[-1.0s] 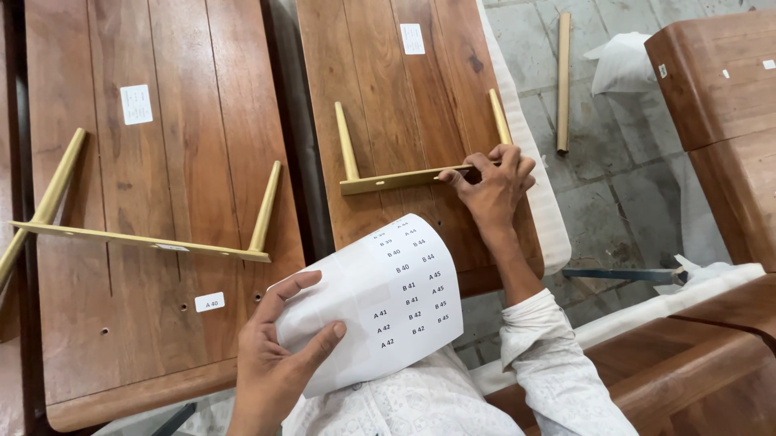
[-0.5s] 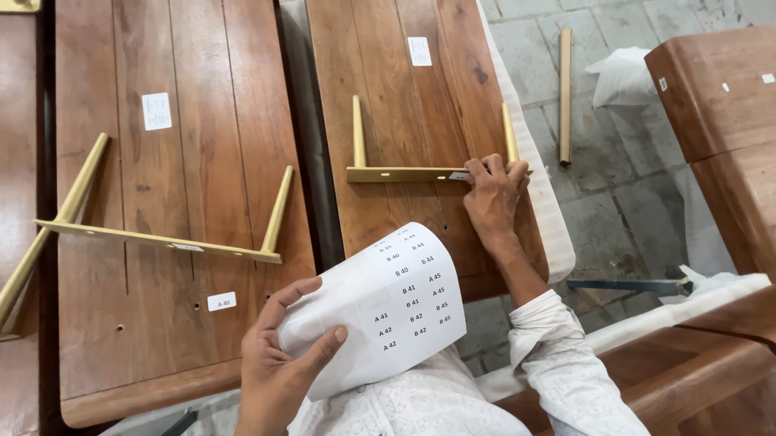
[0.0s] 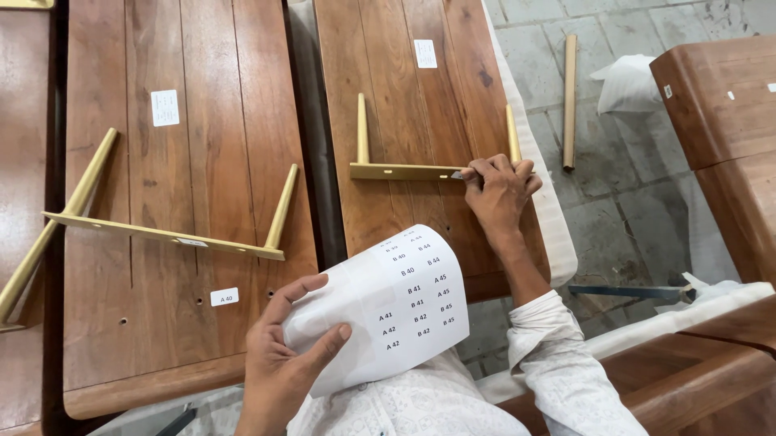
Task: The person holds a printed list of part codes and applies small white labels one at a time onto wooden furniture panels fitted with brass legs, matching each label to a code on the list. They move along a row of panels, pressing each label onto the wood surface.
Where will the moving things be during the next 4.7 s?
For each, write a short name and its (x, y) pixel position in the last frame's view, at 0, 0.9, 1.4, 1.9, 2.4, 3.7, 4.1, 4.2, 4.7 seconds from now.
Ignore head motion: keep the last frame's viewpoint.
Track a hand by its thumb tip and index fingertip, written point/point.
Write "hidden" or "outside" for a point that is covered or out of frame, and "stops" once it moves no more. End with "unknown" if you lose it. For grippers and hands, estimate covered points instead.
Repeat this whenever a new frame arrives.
white sheet of printed code labels: (376, 310) (383, 307) (392, 299) (391, 289) (377, 303) hidden hidden hidden (218, 366)
left hand: (348, 329)/(326, 285) (354, 329)/(331, 284) (367, 325)/(350, 287) (374, 331)/(327, 271) (372, 336)/(323, 273) unknown
right hand: (466, 172)/(470, 172) (449, 168)/(474, 171) (462, 283)/(457, 224) (424, 307)/(425, 267) (405, 317)/(401, 301) (471, 234)/(479, 231) (468, 234)/(485, 231) (469, 233)/(486, 227) (479, 225)/(504, 224)

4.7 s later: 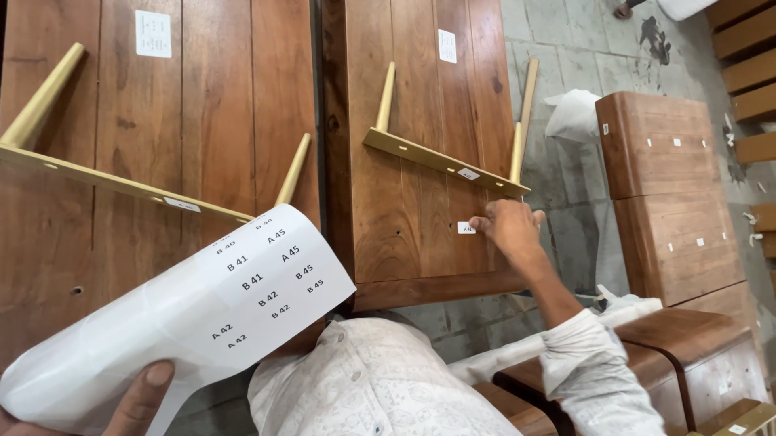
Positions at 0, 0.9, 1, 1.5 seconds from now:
white sheet of printed code labels: (188, 321) (260, 303) (270, 294) (345, 306)
small white code label: (467, 228) (460, 238) (460, 239) (456, 246)
left hand: (127, 362)/(77, 327) (230, 338)/(117, 274) (237, 336)/(155, 277) (314, 345)/(195, 271)
right hand: (469, 222)/(491, 226) (476, 229)/(473, 233) (473, 231)/(475, 238) (461, 242)/(460, 245)

